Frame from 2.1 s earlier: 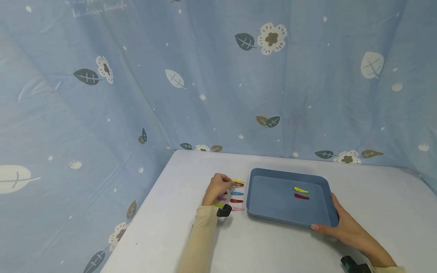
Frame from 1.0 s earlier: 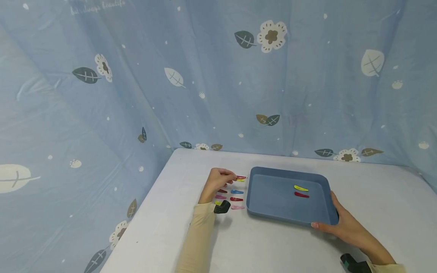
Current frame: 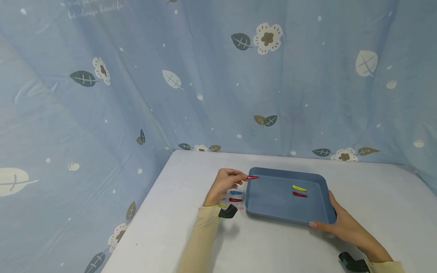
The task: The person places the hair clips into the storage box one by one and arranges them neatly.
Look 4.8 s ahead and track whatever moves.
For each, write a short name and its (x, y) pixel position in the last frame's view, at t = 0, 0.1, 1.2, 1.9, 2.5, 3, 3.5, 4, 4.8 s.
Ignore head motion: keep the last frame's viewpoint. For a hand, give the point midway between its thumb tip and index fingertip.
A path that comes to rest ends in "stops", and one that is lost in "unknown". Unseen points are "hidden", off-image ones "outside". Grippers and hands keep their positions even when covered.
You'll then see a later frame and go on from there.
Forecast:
red hair clip: (252, 177) (253, 178) (279, 181) (289, 184) (297, 189) (300, 194) (301, 198) (301, 200) (301, 202)
left hand: (244, 177) (246, 178) (271, 182) (282, 185) (289, 189) (293, 194) (295, 198) stops

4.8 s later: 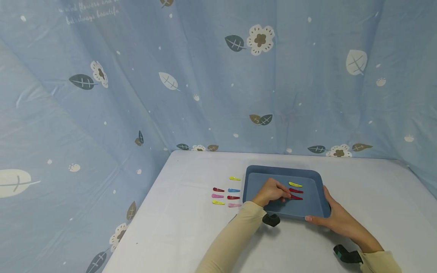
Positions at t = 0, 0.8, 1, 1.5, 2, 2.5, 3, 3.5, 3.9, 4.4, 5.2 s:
left hand: (291, 197) (291, 198) (291, 198) (290, 196) (284, 184) (264, 174) (243, 169) (226, 168) (216, 169) (212, 172) (211, 183)

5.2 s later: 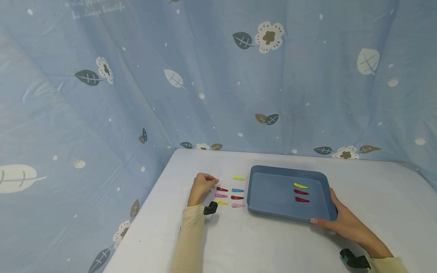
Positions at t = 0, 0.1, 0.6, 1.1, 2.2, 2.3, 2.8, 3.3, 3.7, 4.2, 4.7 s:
red hair clip: (222, 189) (222, 189) (222, 189) (222, 190) (221, 182) (221, 182) (224, 178) (229, 176) (236, 176) (245, 176) (255, 178)
left hand: (215, 182) (215, 183) (214, 188) (215, 190) (215, 182) (216, 182) (217, 179) (222, 177) (229, 178) (237, 178) (247, 180)

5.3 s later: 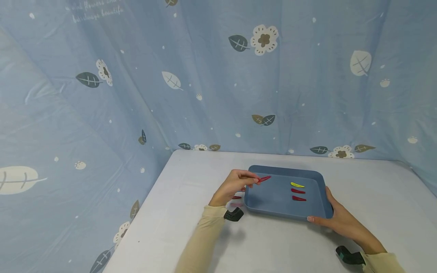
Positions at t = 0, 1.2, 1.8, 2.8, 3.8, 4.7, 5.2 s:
red hair clip: (264, 179) (282, 186) (291, 192) (296, 198) (299, 204) stops
left hand: (256, 182) (275, 187) (285, 193) (291, 199) (294, 204) stops

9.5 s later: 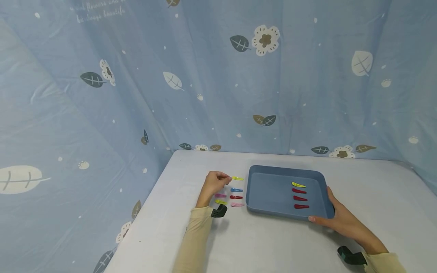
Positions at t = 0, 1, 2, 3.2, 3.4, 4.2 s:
left hand: (228, 180) (228, 187) (230, 191) (230, 189) (230, 189) (228, 185)

